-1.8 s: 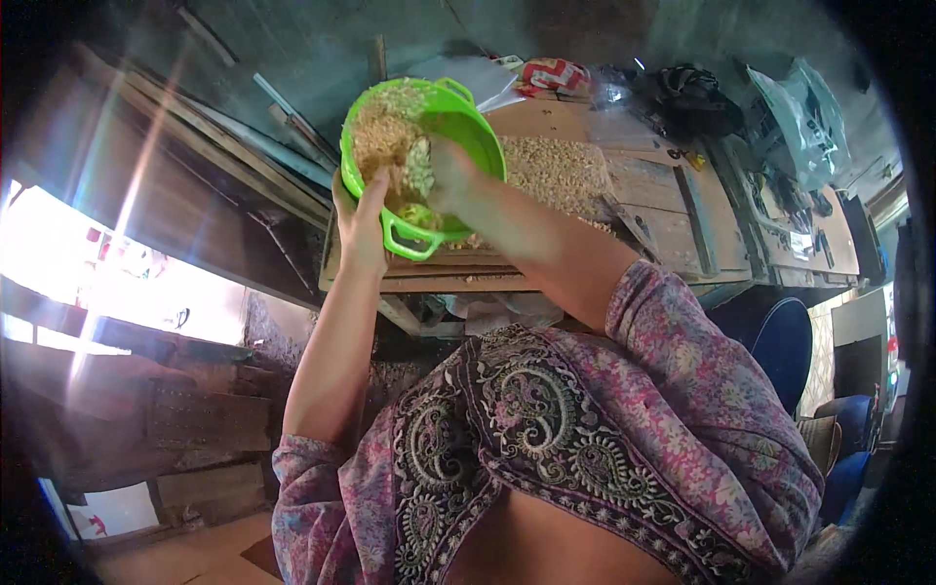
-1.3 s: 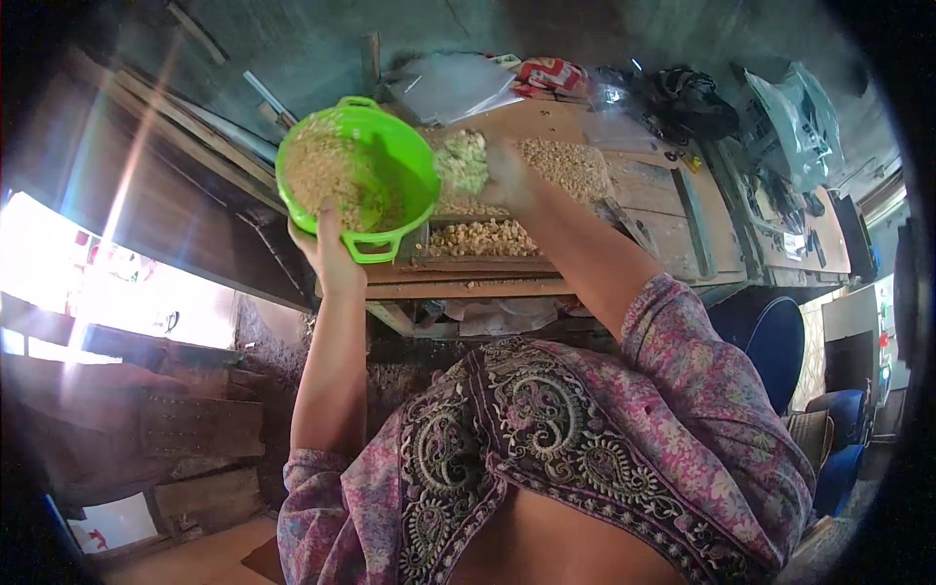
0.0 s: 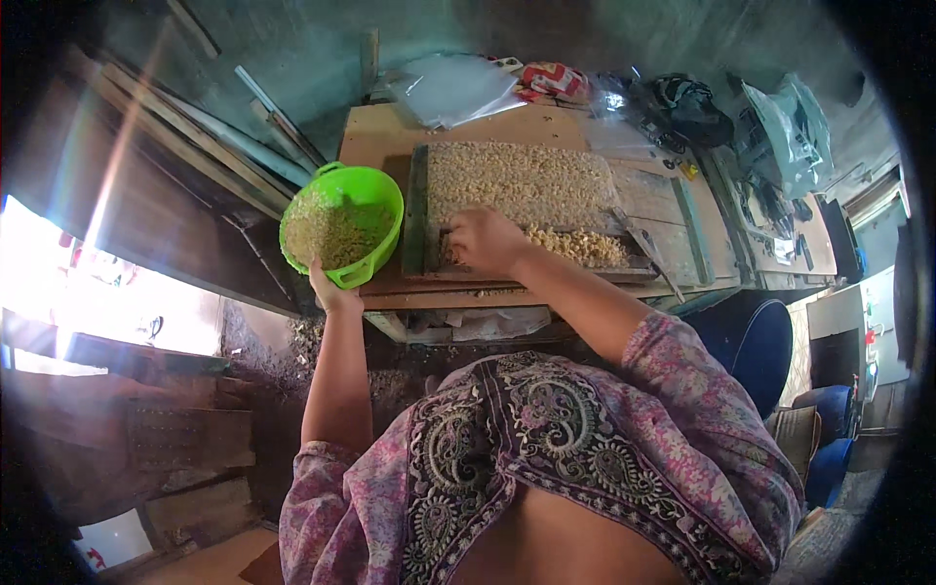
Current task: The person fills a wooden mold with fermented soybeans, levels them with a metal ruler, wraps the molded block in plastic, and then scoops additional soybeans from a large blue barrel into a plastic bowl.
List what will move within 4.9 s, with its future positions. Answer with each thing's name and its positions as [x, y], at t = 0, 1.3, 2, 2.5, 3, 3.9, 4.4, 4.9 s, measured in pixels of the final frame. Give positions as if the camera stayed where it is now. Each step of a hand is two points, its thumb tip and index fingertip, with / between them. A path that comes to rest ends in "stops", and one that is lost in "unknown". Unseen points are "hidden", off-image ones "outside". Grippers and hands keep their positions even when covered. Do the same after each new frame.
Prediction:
left hand: [314, 254]/[327, 242] [306, 261]/[308, 262] [458, 288]/[461, 283] [454, 289]/[459, 284] [457, 290]/[460, 285] [453, 291]/[457, 288] [451, 290]/[454, 288] [461, 286]/[467, 280]
right hand: [464, 254]/[459, 243] [462, 249]/[446, 238] [486, 252]/[476, 250] [520, 263]/[516, 257] [504, 258]/[503, 243] [598, 250]/[598, 243] [535, 260]/[525, 249] [602, 237]/[589, 227]

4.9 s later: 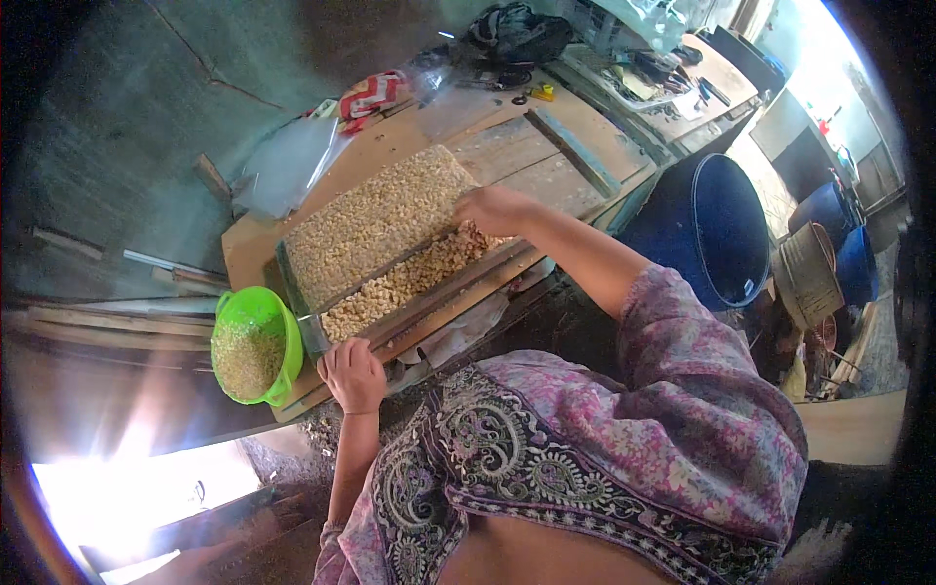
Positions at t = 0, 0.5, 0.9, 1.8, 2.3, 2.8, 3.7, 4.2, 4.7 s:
flat wooden stick: hidden hidden hidden [520, 203] [550, 243] stops
left hand: [366, 352]/[366, 345] [385, 338]/[387, 333] [395, 332]/[397, 325] [415, 321]/[415, 315] stops
right hand: [472, 224]/[455, 222] [453, 236]/[448, 233] [478, 219]/[477, 219] [531, 225]/[533, 212] [479, 249]/[458, 245] [510, 221]/[489, 218] [495, 210]/[492, 211] [510, 231]/[505, 231] [513, 215]/[507, 206]

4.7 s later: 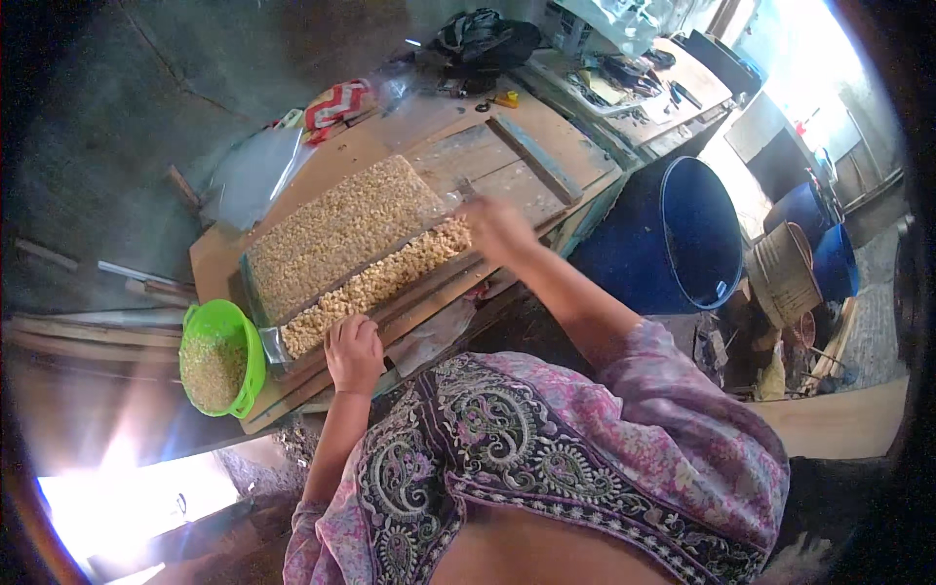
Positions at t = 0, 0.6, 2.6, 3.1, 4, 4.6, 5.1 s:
flat wooden stick: [469, 193] [490, 217] [313, 361] [527, 173] [493, 176] stops
clear plastic wrapping sheet: [379, 285] [379, 285] [393, 273] [392, 278] stops
left hand: [374, 331]/[374, 325] [376, 330]/[376, 324] [304, 330]/[297, 327] [317, 336]/[280, 322] [324, 332]/[285, 321] [329, 331]/[292, 320] [354, 323]/[311, 305]
right hand: [474, 223]/[469, 214] [510, 252]/[516, 245] [358, 375]/[366, 363] [529, 202]/[537, 202] [503, 241]/[488, 199] [479, 254]/[458, 222] [467, 259]/[447, 229]

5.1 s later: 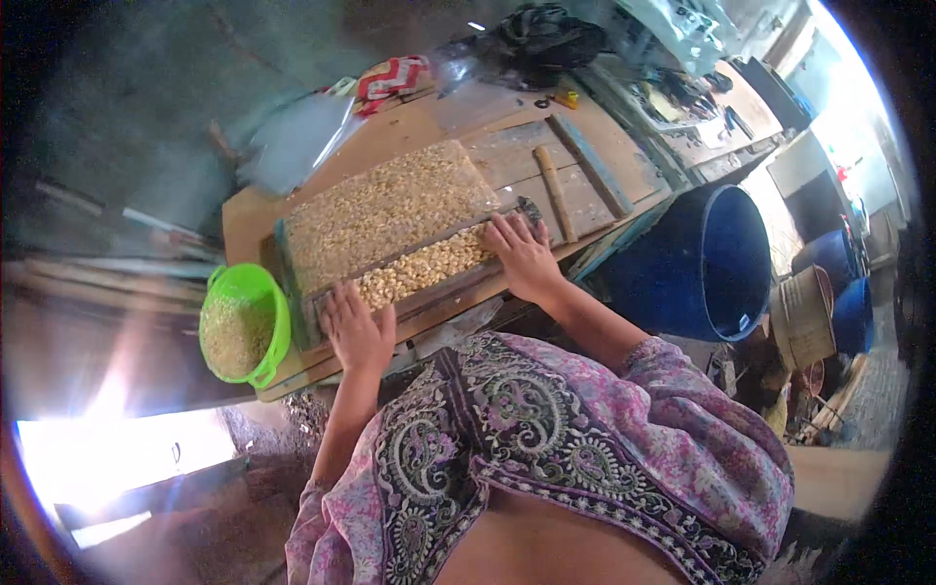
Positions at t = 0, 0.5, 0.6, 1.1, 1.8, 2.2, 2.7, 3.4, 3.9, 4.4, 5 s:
left hand: [387, 306]/[344, 283] [351, 351]/[324, 308] [346, 358]/[326, 318] [320, 317]/[317, 316] [317, 309]/[300, 274] [317, 309]/[313, 282] [327, 303]/[330, 287] [341, 309]/[348, 299] [321, 321]/[328, 310] [425, 279]/[420, 248] [411, 286]/[410, 256]
right hand: [509, 257]/[493, 224] [534, 266]/[517, 209] [541, 266]/[525, 213] [519, 231]/[518, 219] [522, 204]/[497, 171] [521, 216]/[515, 208] [524, 222]/[518, 212] [517, 240]/[506, 230] [523, 241]/[508, 230] [531, 238]/[520, 226] [592, 175]/[590, 171]

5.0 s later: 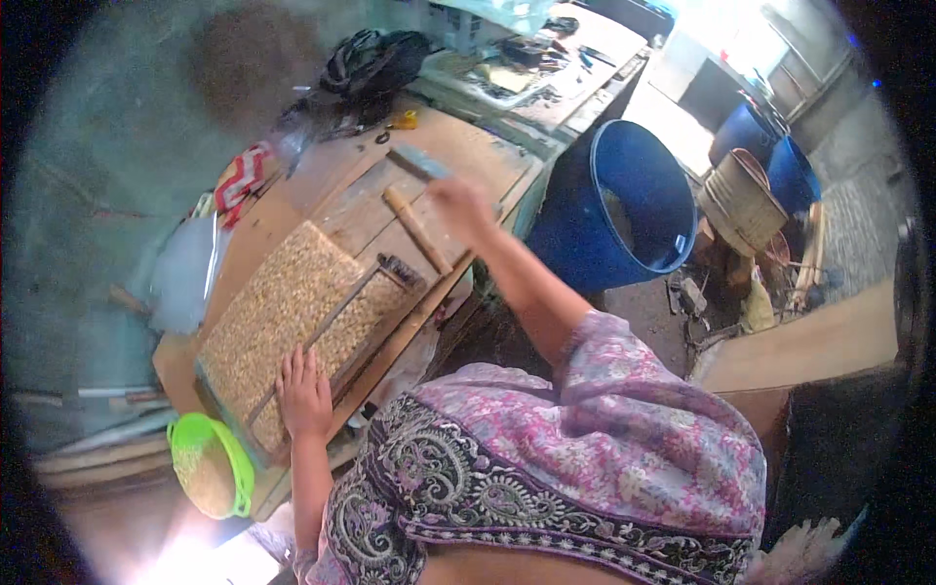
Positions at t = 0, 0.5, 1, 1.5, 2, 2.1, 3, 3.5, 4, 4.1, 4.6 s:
left hand: [323, 377]/[312, 351] [320, 381]/[306, 353] [321, 387]/[309, 359] [324, 383]/[312, 357] [336, 390]/[313, 356] [332, 397]/[306, 365] [312, 432]/[277, 405] [307, 446]/[270, 427] [306, 449]/[268, 431] stops
right hand: [443, 194]/[440, 192] [624, 164]/[632, 157] [525, 159]/[529, 157] [537, 148]/[540, 149] [343, 306]/[340, 302] [332, 335]/[330, 330] [315, 377]/[314, 369] [300, 394]/[301, 385] [282, 412]/[286, 406] [280, 412]/[284, 406] [274, 419]/[275, 412]

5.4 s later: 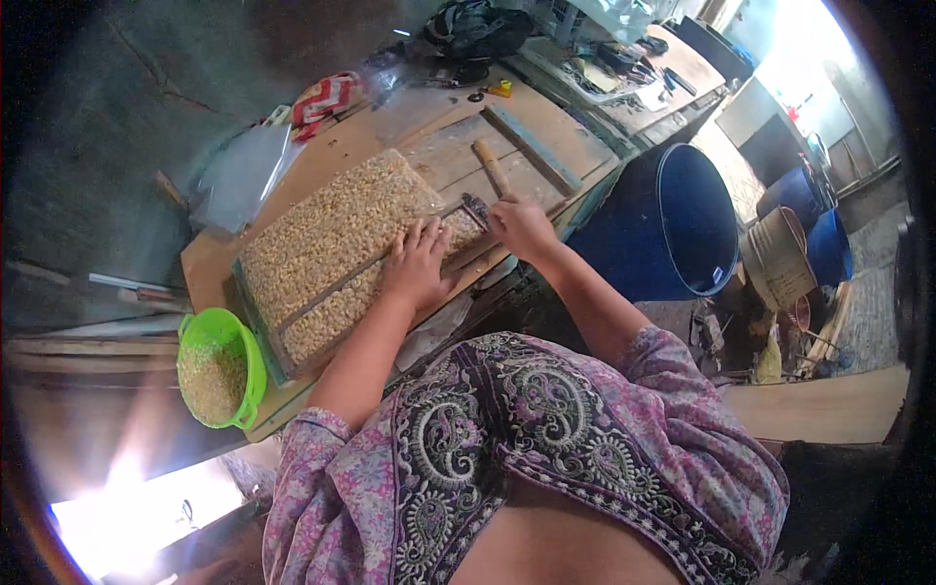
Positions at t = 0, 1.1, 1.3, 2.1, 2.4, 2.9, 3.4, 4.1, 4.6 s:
narrow wooden mold frame: [383, 287] [383, 287] [383, 287] [383, 287] [383, 287] [383, 287] [383, 287] [375, 285] [423, 343]
left hand: [443, 278]/[443, 226] [418, 292]/[391, 245] [418, 293]/[390, 246] [455, 279]/[439, 230] [454, 273]/[451, 233] [453, 276]/[449, 238] [361, 305]/[335, 278] [281, 354]/[265, 344] [323, 409]/[296, 394]
right hand: [494, 218]/[498, 220] [456, 245]/[459, 244] [440, 250]/[444, 247] [611, 171]/[613, 174] [603, 157]/[604, 158] [601, 156]/[605, 156] [568, 167]/[572, 160] [469, 204]/[492, 186] [514, 257]/[531, 238]

